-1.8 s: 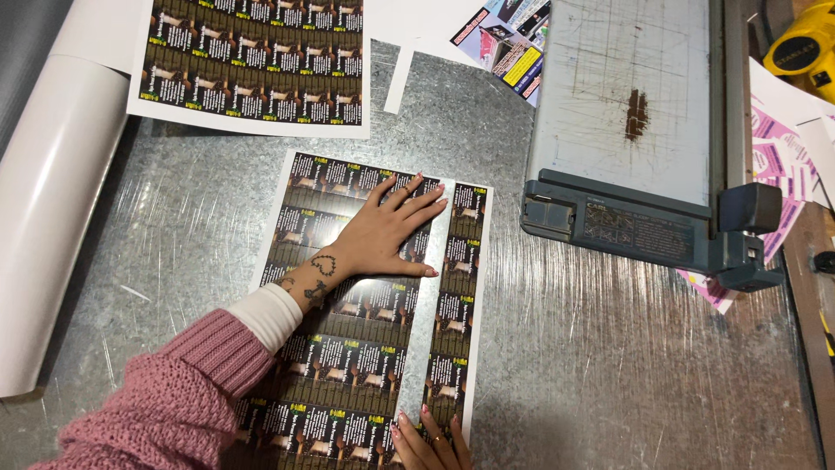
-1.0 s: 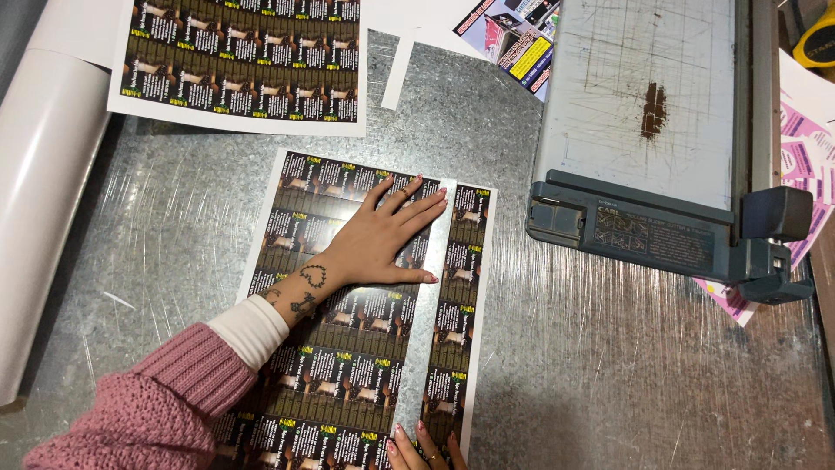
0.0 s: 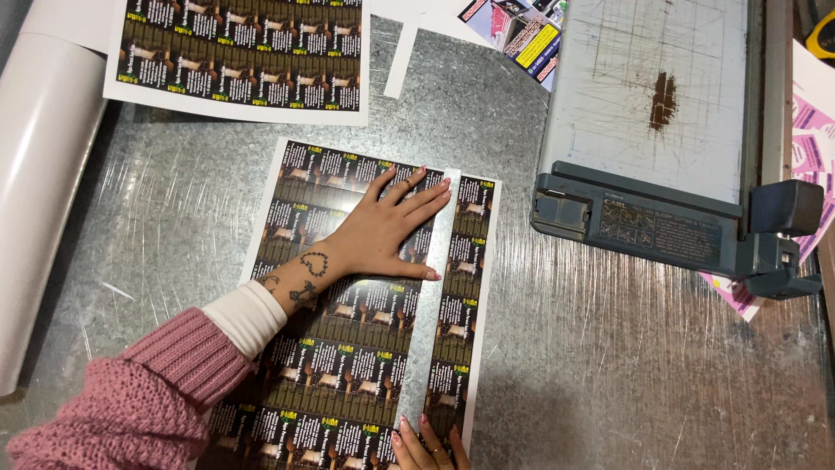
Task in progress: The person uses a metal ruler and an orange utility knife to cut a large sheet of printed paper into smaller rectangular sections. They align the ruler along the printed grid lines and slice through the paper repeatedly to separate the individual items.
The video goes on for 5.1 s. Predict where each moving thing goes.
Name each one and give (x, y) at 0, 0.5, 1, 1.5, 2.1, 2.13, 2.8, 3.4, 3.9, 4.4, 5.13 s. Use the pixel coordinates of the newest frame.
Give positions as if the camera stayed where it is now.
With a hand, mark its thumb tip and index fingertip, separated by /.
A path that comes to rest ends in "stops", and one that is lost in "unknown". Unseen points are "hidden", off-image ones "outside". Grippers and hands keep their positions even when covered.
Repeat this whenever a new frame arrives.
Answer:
orange utility knife: hidden hidden hidden hidden hidden hidden hidden hidden outside outside (504, 431)
left hand: (435, 279)/(450, 195) (430, 296)/(450, 194) (429, 296)/(449, 194) (429, 296)/(450, 194) (430, 297)/(450, 193) (430, 296)/(450, 193) (434, 294)/(449, 193) (424, 306)/(449, 193) stops
right hand: (390, 466)/(393, 436) (391, 463)/(396, 436) (393, 458)/(398, 436) (394, 456)/(400, 435) (395, 464)/(399, 433) (393, 466)/(399, 433) outside/(396, 433) outside/(389, 432) outside/(397, 429) outside/(398, 428) (472, 421)/(448, 405)

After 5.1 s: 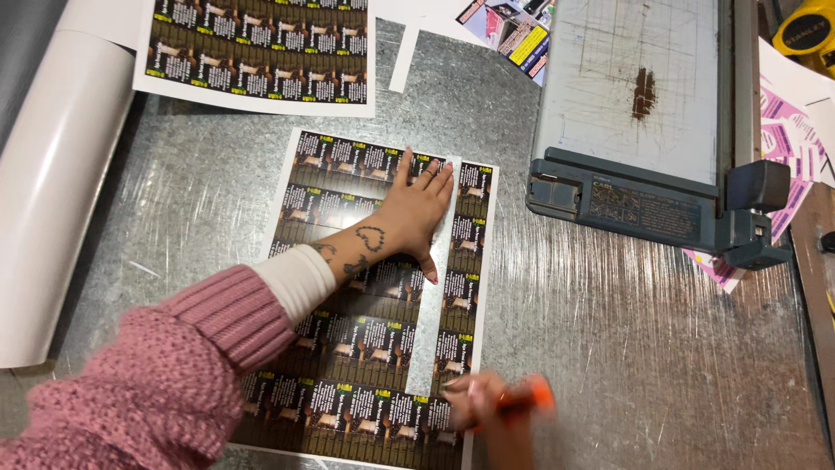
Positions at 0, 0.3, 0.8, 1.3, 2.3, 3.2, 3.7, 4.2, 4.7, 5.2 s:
orange utility knife: (511, 398) (500, 204) (479, 190) (476, 189) (461, 262) (480, 188) (475, 189) (478, 187) (474, 188) (464, 230)
left hand: (434, 287)/(455, 176) (441, 285)/(460, 183) (437, 284)/(460, 180) (436, 275)/(460, 181) (441, 287)/(463, 185) (437, 278)/(461, 185) (434, 261)/(460, 180) (436, 249)/(461, 180) (434, 236)/(459, 179) (437, 253)/(462, 181)
right hand: (481, 389)/(458, 378) (493, 231)/(499, 220) (479, 210)/(483, 180) (473, 204)/(479, 174) (461, 290)/(467, 248) (477, 202)/(487, 173) (476, 204)/(484, 172) (479, 203)/(488, 175) (476, 203)/(483, 174) (470, 247)/(476, 218)

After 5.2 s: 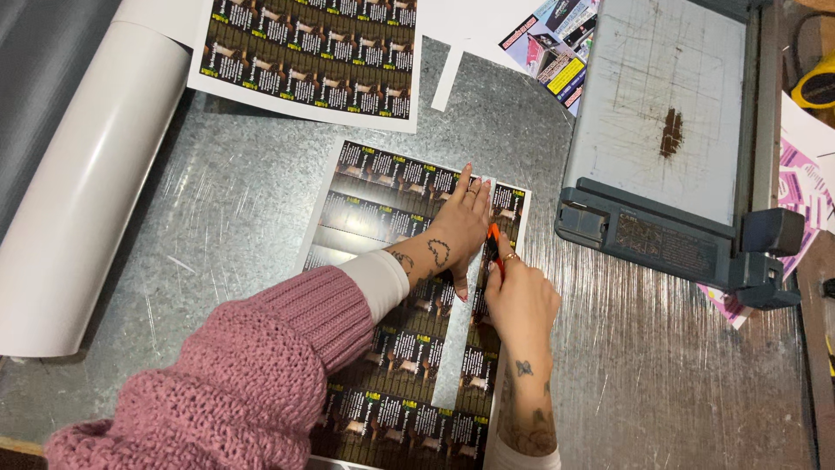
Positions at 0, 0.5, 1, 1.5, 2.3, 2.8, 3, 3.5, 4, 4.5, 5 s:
metal ruler: (466, 289) (465, 286) (453, 301) (461, 333) (444, 362) (448, 398) stops
orange utility knife: (493, 251) (476, 324) (476, 337) (480, 337) stops
left hand: (463, 270)/(493, 202) (461, 303)/(494, 201) (455, 318)/(472, 206) (466, 355)/(460, 242) (452, 383)/(458, 266) (450, 423)/(469, 302) (447, 432)/(468, 318) (440, 464)/(463, 336) (436, 464)/(462, 334) (440, 451)/(460, 332) (441, 453)/(461, 333)
right hand: (499, 268)/(504, 239) (473, 357)/(484, 321) (482, 365)/(485, 327) (485, 362)/(490, 351) (486, 363)/(488, 322) stops

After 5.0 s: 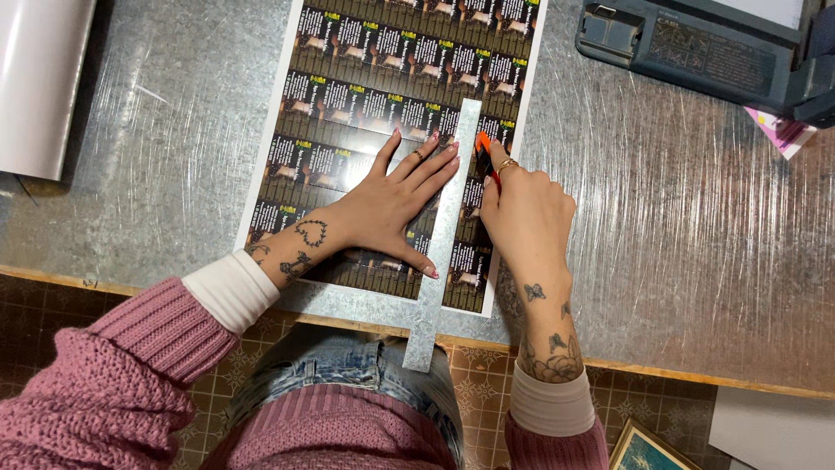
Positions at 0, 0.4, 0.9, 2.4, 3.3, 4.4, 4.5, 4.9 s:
metal ruler: (446, 231) (447, 231) (447, 230) (452, 230) (453, 230) (397, 193) (387, 187) (383, 181)
orange utility knife: (485, 158) (485, 157) (485, 156) (452, 311) (449, 335) (486, 295) (478, 307) (493, 291)
small cut printed card: hidden hidden hidden (472, 278) (472, 278) (472, 278) (473, 279) (487, 268)
left hand: (439, 281)/(459, 161) (440, 281)/(459, 161) (440, 282)/(459, 161) (432, 282)/(468, 170) (435, 281)/(462, 170) (398, 243)/(425, 130) (391, 235)/(413, 122) (454, 254)/(476, 181)
right hand: (491, 184)/(492, 148) (490, 183)/(491, 145) (489, 183)/(490, 146) (442, 357)/(461, 310) (452, 389)/(464, 333) (493, 336)/(505, 295) (489, 345)/(499, 303) (496, 335)/(509, 294)

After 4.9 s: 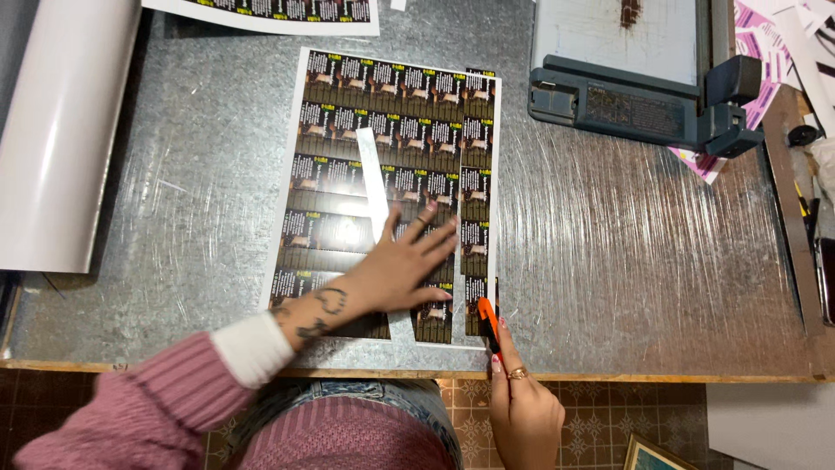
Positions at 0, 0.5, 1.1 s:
metal ruler: (384, 242) (384, 242) (395, 212)
orange utility knife: (489, 326) (519, 342) (496, 346)
left hand: (453, 298)/(462, 233) (398, 282)/(368, 199) (401, 273)/(406, 182)
right hand: (498, 366)/(504, 327) (524, 376)/(534, 340) (499, 379)/(517, 339)

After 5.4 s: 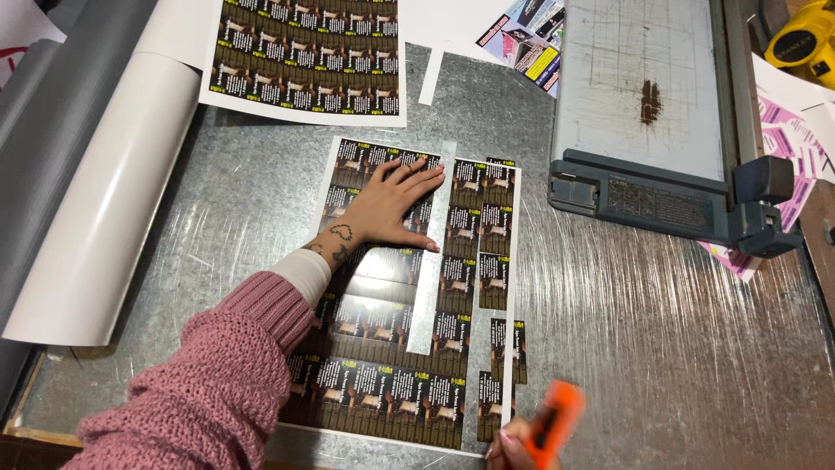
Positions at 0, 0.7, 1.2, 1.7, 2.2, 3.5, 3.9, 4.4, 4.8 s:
orange utility knife: (553, 424) (489, 384) (522, 411) (531, 406) (528, 402) stops
right hand: (502, 443)/(498, 459) (473, 409)/(452, 410) (494, 422)/(475, 417) (501, 420)/(481, 415) (499, 416)/(480, 412) stops

